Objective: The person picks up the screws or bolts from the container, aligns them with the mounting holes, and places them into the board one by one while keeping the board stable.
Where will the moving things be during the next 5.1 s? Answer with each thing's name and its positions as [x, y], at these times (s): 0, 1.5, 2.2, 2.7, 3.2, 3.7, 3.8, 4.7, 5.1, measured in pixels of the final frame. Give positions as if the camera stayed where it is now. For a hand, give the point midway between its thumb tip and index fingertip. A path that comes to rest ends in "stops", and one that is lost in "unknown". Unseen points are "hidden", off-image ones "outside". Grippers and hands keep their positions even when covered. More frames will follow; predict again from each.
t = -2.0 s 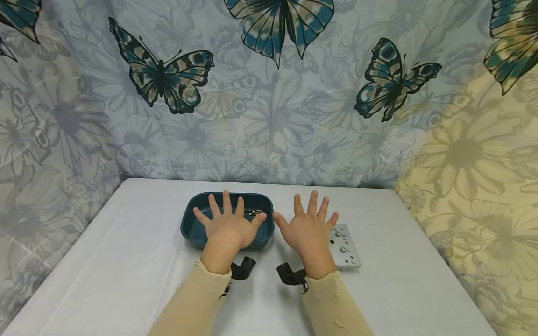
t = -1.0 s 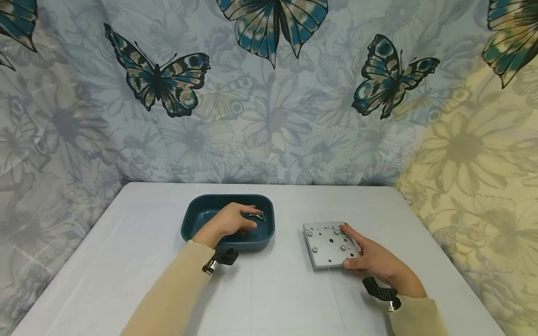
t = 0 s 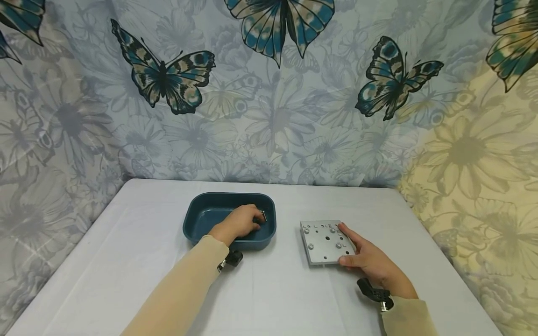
large silver bolt: hidden [257, 219] [271, 207] [304, 217] [324, 231] [326, 235] stops
left hand: [269, 227] [267, 219] [280, 206] [314, 215] [333, 231] [337, 234] [337, 234] [297, 189] [276, 208]

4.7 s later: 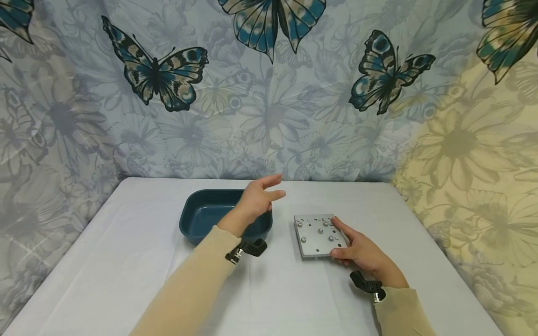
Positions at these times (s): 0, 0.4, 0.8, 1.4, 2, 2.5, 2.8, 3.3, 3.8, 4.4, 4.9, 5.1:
silver screw: hidden hidden hidden hidden hidden hidden [260, 220] [256, 210] [260, 207] [281, 209] [306, 231] [311, 237]
left hand: [292, 184] [272, 204] [270, 214] [270, 217] [270, 222] [270, 226] [273, 221] [266, 210] [269, 208] [290, 207] [316, 230] [321, 236]

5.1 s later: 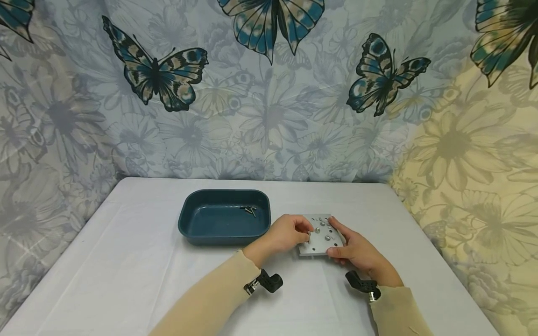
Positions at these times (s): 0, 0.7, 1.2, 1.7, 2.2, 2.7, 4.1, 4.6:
silver screw: [309, 236] [314, 245] stops
left hand: [319, 236] [325, 243] [324, 245] [285, 191] [262, 209] [263, 215] [266, 225] [265, 203]

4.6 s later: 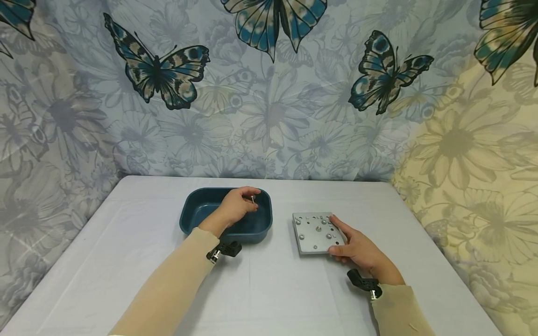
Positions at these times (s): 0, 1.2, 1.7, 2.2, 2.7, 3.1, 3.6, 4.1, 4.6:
silver screw: [253, 199] [292, 206] [300, 210] [301, 212] [300, 216] stops
left hand: [266, 202] [302, 203] [307, 207] [309, 210] [299, 196] [258, 197] [255, 207] [260, 208] [263, 210]

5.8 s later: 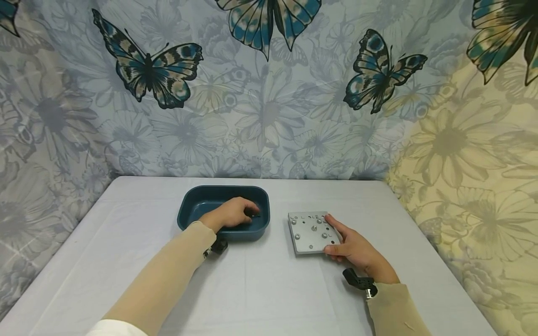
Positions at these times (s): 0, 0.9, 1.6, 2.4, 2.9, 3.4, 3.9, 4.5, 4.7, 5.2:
silver screw: hidden [255, 222] [256, 209] [293, 202] [304, 214] [304, 219] stops
left hand: [263, 218] [268, 227] [267, 205] [303, 201] [313, 212] [313, 214] [313, 216] [264, 194] [253, 199] [253, 207]

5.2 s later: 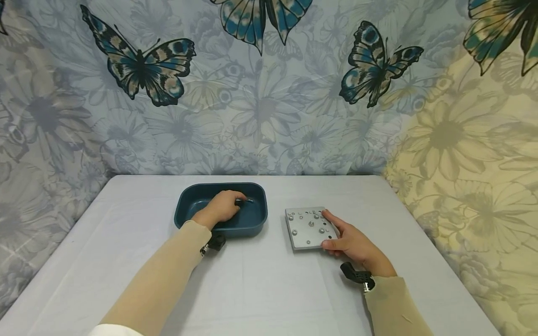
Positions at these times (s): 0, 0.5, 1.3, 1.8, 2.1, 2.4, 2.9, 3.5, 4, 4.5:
silver screw: hidden [240, 203] [240, 209] [241, 199] [256, 195] [269, 195] [298, 204] [306, 207] stops
left hand: [249, 204] [247, 208] [251, 213] [250, 199] [264, 195] [278, 194] [306, 202] [317, 205] stops

